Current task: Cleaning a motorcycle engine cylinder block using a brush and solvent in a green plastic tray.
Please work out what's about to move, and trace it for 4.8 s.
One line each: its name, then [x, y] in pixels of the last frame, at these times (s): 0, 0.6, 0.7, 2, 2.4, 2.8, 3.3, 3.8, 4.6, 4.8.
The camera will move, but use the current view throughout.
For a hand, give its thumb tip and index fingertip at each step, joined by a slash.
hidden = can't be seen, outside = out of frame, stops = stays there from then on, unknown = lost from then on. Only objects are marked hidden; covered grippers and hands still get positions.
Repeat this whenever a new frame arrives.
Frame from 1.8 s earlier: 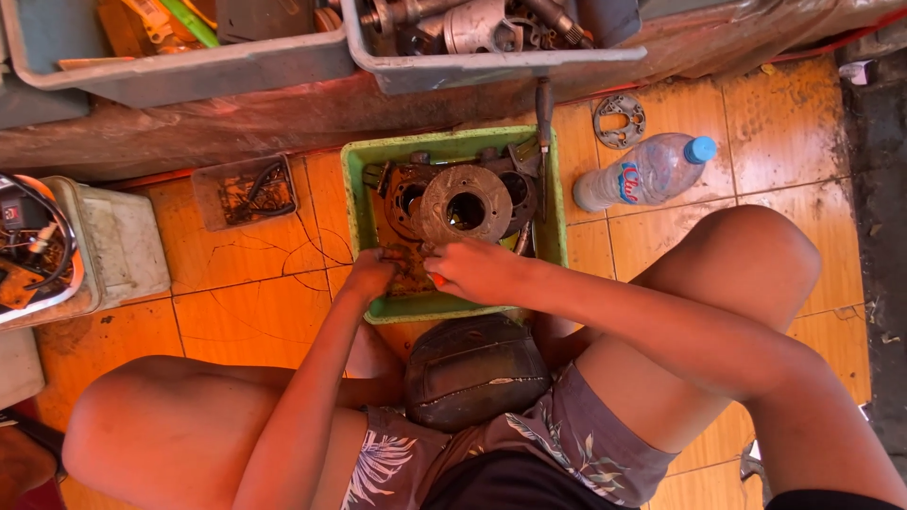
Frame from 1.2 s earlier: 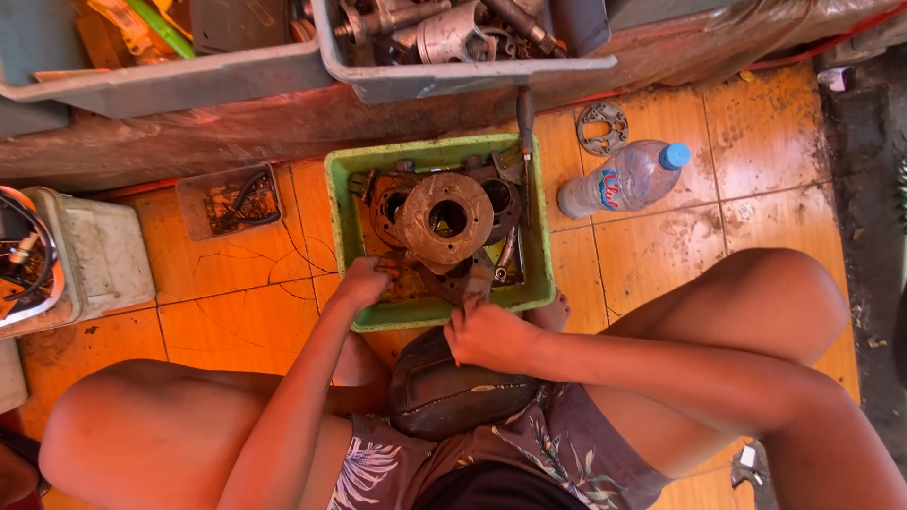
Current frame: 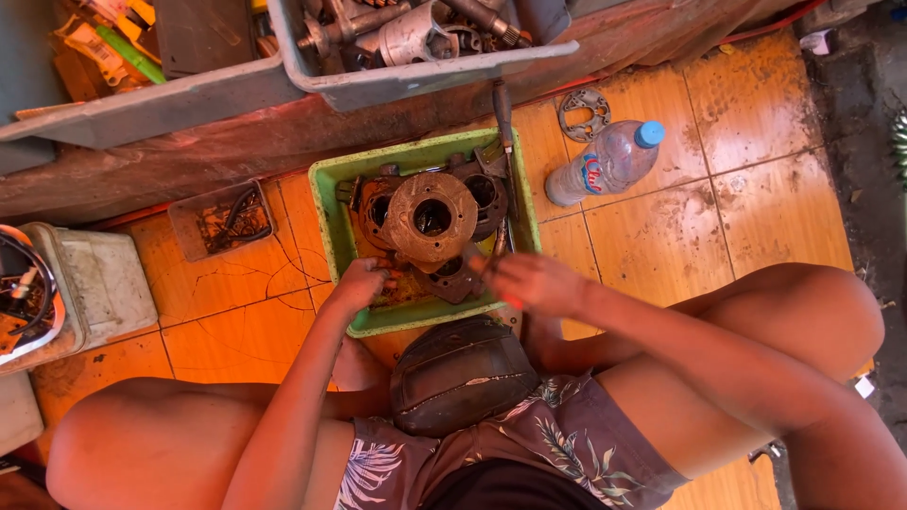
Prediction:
orange-handled paintbrush: [493, 279] [511, 262] [504, 279] [509, 235] [522, 203] [491, 256] [496, 253] [484, 282] [514, 247] [480, 227]
left hand: [390, 271]/[385, 260] [393, 265]/[381, 257] [395, 265]/[379, 258] [405, 270]/[384, 264] [404, 267]/[387, 258] [401, 266]/[392, 260] [401, 266]/[398, 266] [408, 259]/[399, 253] [403, 263]/[395, 249] [406, 264]/[401, 251]
right hand: [492, 289]/[489, 281] [511, 270]/[503, 256] [506, 292]/[499, 281] [521, 250]/[515, 240] [524, 250]/[523, 255] [508, 271]/[502, 262] [508, 278]/[502, 271] [504, 287]/[497, 285] [540, 264]/[525, 229] [479, 240]/[485, 224]

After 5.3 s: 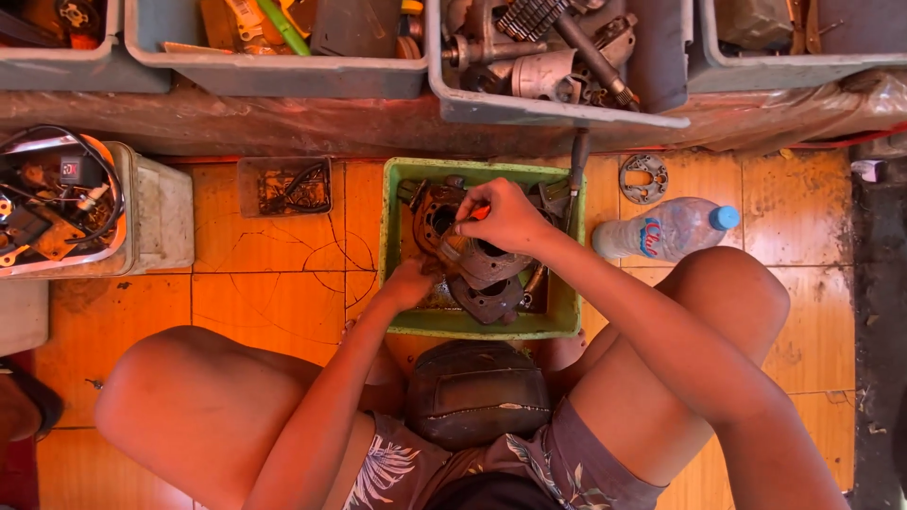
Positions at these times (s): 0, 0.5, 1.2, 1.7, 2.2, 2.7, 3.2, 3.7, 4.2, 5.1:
orange-handled paintbrush: [462, 231] [454, 265] [458, 275] [456, 283] [454, 273] [455, 284] [457, 233] hidden hidden [446, 264]
left hand: [445, 277]/[433, 260] [418, 277]/[407, 263] [430, 272]/[425, 257] [433, 276]/[433, 260] [437, 272]/[420, 258] [425, 271]/[409, 260] [429, 272]/[415, 260] [430, 280]/[429, 268] [437, 288]/[440, 279] [427, 283]/[431, 276]
right hand: [460, 227]/[462, 221] [454, 271]/[455, 276] [455, 277]/[459, 289] [460, 291]/[476, 305] [455, 276]/[450, 274] [459, 291]/[462, 296] [452, 225]/[452, 222] [435, 207]/[443, 223] [429, 207]/[439, 220] [445, 277]/[463, 287]

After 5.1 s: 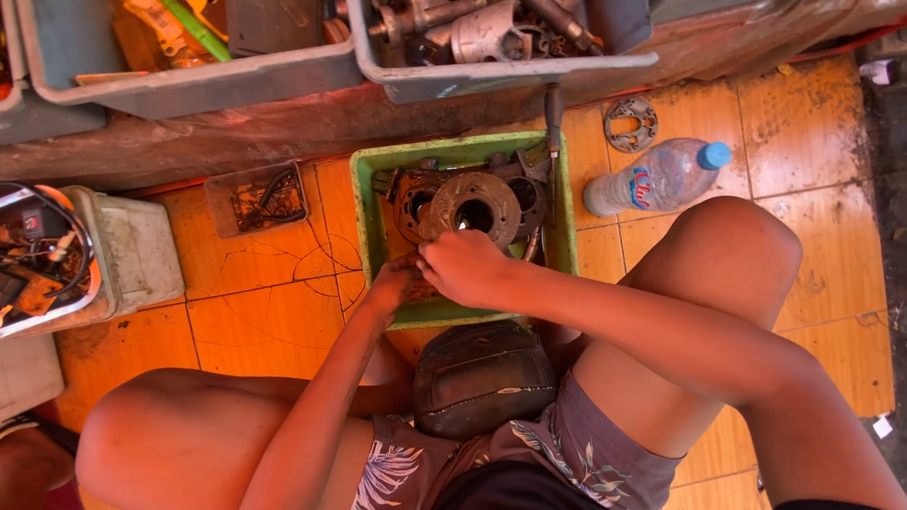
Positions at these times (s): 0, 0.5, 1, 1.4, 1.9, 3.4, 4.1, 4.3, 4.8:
orange-handled paintbrush: [427, 252] [453, 279] [452, 281] [446, 265] [423, 262] [416, 267] [455, 285] [450, 290] [432, 277]
left hand: [419, 271]/[423, 262] [420, 268]/[421, 255] [428, 269]/[414, 257] [426, 272]/[416, 258] [424, 276]/[426, 262] [402, 262]/[404, 253] [401, 252]/[384, 245] stops
right hand: [427, 266]/[448, 273] [474, 304]/[449, 282] [468, 310]/[453, 287] [449, 274]/[455, 279] [415, 271]/[436, 280] [417, 284]/[438, 293] [467, 311]/[455, 293] [463, 319]/[454, 301] [437, 312]/[430, 292]

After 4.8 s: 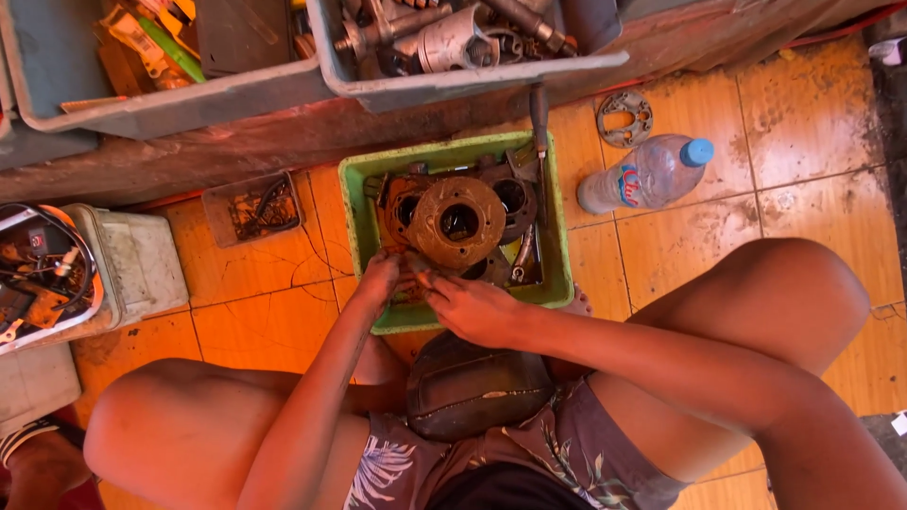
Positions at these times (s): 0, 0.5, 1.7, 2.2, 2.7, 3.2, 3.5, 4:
orange-handled paintbrush: [427, 280] [437, 268] [439, 218] [416, 264] [438, 193] [425, 234] [431, 222] [452, 178]
left hand: [400, 252]/[386, 250] [406, 255]/[390, 251] [414, 257]/[399, 254] [413, 261]/[402, 259] [409, 258]/[393, 254] [413, 260]/[398, 252] [419, 262]/[409, 264] [415, 264]/[409, 265]
right hand: [433, 315]/[426, 295] [442, 282]/[446, 289] [425, 210]/[433, 206] [409, 274]/[408, 269] [436, 191]/[429, 187] [421, 247]/[417, 242] [430, 235]/[428, 232] [449, 183]/[449, 185]

